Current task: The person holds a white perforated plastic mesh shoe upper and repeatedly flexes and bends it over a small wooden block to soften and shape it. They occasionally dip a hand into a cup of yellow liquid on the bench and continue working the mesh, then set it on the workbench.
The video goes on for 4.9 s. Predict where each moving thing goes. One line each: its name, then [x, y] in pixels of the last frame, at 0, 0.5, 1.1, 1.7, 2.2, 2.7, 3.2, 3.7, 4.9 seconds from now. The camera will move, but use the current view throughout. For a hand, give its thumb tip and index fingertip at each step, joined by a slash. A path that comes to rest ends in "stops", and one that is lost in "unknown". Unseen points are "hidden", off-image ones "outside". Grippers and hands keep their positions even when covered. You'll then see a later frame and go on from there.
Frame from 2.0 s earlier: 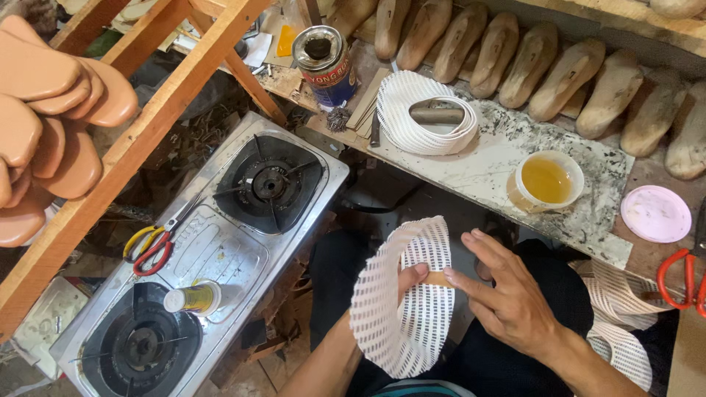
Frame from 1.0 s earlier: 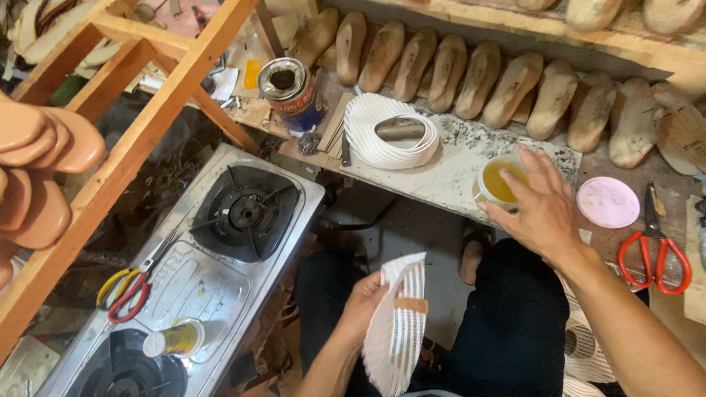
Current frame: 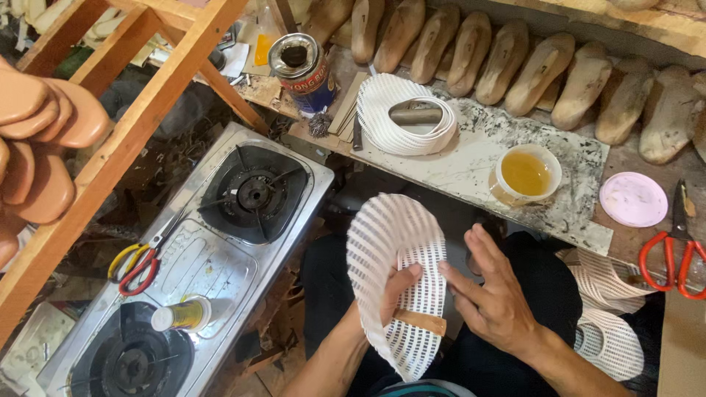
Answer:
white mesh shoe upper with brown heel strip: [395, 285] [409, 294] [412, 292] [401, 267] [384, 289] [402, 291] [385, 303] [371, 303] [404, 302]
left hand: [419, 266]/[429, 258] [416, 262]/[424, 259] [414, 262]/[426, 252] [375, 254]/[391, 250] [405, 261]/[408, 248] [409, 261]/[417, 262] [388, 255]/[399, 248] [381, 257]/[397, 257] [407, 255]/[416, 242]
right hand: [455, 293]/[439, 266] [463, 294]/[440, 286] [463, 277]/[437, 277] [504, 205]/[522, 180] [453, 291]/[444, 266] [460, 279]/[436, 269] [492, 242]/[476, 226] [511, 194]/[529, 170] [455, 289]/[433, 272]

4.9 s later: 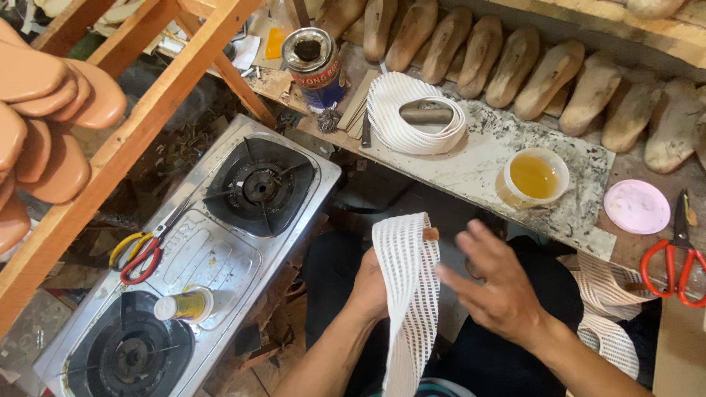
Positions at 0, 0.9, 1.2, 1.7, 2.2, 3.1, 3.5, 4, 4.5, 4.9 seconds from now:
white mesh shoe upper with brown heel strip: [408, 300] [384, 303] [400, 306] [400, 303] [397, 312] [405, 315] [405, 307] [386, 303] [393, 301] [398, 310]
left hand: [412, 253]/[421, 241] [394, 244]/[399, 245] [404, 252]/[418, 245] [400, 249]/[412, 240] [408, 253]/[417, 251] [405, 259]/[417, 251] [396, 253]/[408, 234] [403, 266]/[416, 280] [414, 263]/[428, 269] [425, 275]/[438, 280]
right hand: [458, 289]/[439, 271] [499, 240]/[502, 236] [445, 299]/[433, 270] [447, 287]/[447, 251] [496, 204]/[516, 172] [460, 285]/[434, 262] [444, 291]/[444, 253] [505, 212]/[519, 180] [463, 289]/[456, 264] [461, 279]/[437, 262]

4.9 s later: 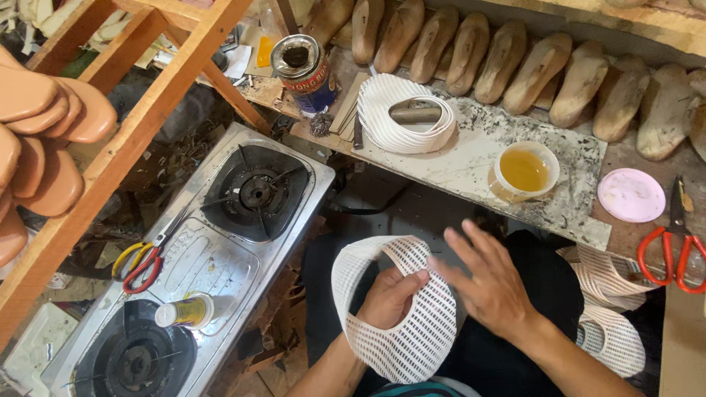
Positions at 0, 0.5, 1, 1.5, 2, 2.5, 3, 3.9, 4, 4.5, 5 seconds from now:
white mesh shoe upper with brown heel strip: [397, 309] [391, 303] [390, 303] [390, 303] [392, 308] [382, 306] [395, 312] [384, 311] [382, 312] [389, 313] [387, 325]
left hand: [423, 273]/[435, 277] [415, 269]/[428, 273] [413, 268]/[427, 281] [417, 273]/[431, 282] [412, 282]/[428, 295] [403, 277]/[420, 289] [417, 283]/[433, 292] [410, 277]/[429, 281] [407, 277]/[425, 279] [420, 283]/[436, 279] [421, 286]/[433, 286]
right hand: [458, 275]/[433, 258] [441, 294]/[439, 249] [461, 287]/[438, 265] [469, 282]/[438, 261] [486, 223]/[494, 196] [508, 214]/[515, 212] [468, 288]/[442, 265] [497, 196]/[517, 163] [496, 203]/[515, 172] [465, 287]/[444, 265] [466, 273]/[449, 250]

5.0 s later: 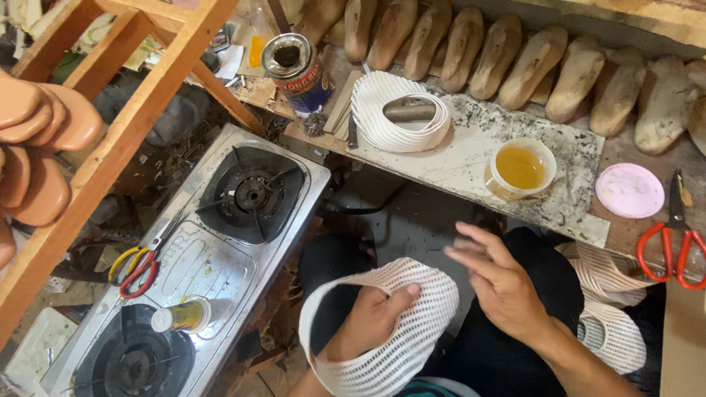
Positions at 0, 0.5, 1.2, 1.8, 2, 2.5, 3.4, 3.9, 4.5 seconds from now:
white mesh shoe upper with brown heel strip: [384, 325] [383, 319] [388, 324] [386, 320] [387, 321] [388, 319] [397, 303] [402, 307] [409, 297]
left hand: [418, 286]/[430, 285] [400, 281]/[408, 307] [411, 290]/[426, 278] [407, 283]/[422, 280] [406, 279]/[418, 266] [399, 274]/[407, 264] [403, 263]/[415, 264] [410, 276]/[423, 268] [417, 266]/[426, 259]
right hand: [463, 271]/[445, 248] [501, 202]/[510, 179] [462, 270]/[435, 253] [461, 266]/[435, 249] [458, 279]/[436, 253] [440, 289]/[444, 234] [477, 247]/[476, 231] [457, 261]/[435, 238] [458, 271]/[462, 224]

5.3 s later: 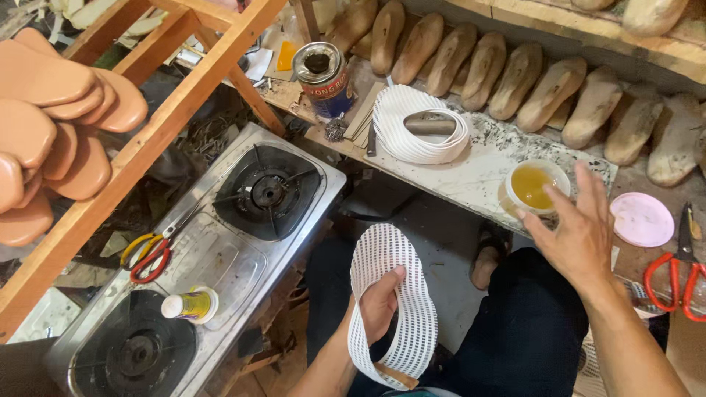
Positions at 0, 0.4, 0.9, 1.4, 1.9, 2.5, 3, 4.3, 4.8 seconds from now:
white mesh shoe upper with brown heel strip: [393, 305] [411, 311] [406, 319] [404, 312] [409, 309] [405, 308] [401, 309] [387, 289] [401, 286]
left hand: [399, 270]/[405, 264] [422, 279]/[434, 272] [427, 299]/[438, 281] [423, 284]/[432, 272] [419, 277]/[430, 275] [419, 277]/[428, 275] [420, 279]/[432, 277] [405, 271]/[413, 286] [428, 279]/[439, 283]
right hand: [522, 216]/[544, 189] [457, 300]/[452, 268] [457, 290]/[441, 267] [471, 291]/[448, 278] [445, 302]/[442, 264] [482, 265]/[483, 247] [462, 303]/[439, 284] [521, 209]/[531, 211] [463, 299]/[445, 273]

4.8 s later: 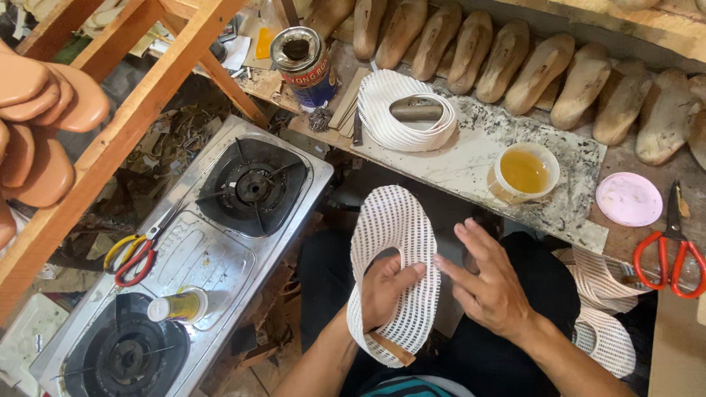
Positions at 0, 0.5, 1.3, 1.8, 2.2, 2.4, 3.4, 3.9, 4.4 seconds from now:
white mesh shoe upper with brown heel strip: [393, 276] [385, 268] [384, 285] [398, 279] [378, 263] [397, 273] [374, 252] [656, 389] [614, 354]
left hand: [419, 268]/[431, 271] [408, 253]/[421, 257] [402, 264]/[407, 272] [419, 257]/[428, 263] [407, 242]/[415, 258] [417, 245]/[424, 251] [412, 255]/[423, 245] [425, 289]/[420, 279] [425, 289]/[418, 282]
right hand: [455, 286]/[436, 261] [456, 290]/[436, 278] [504, 188]/[518, 173] [439, 308]/[422, 280] [452, 299]/[434, 288] [449, 290]/[437, 270] [427, 324]/[475, 286] outside [679, 351]/[701, 374]

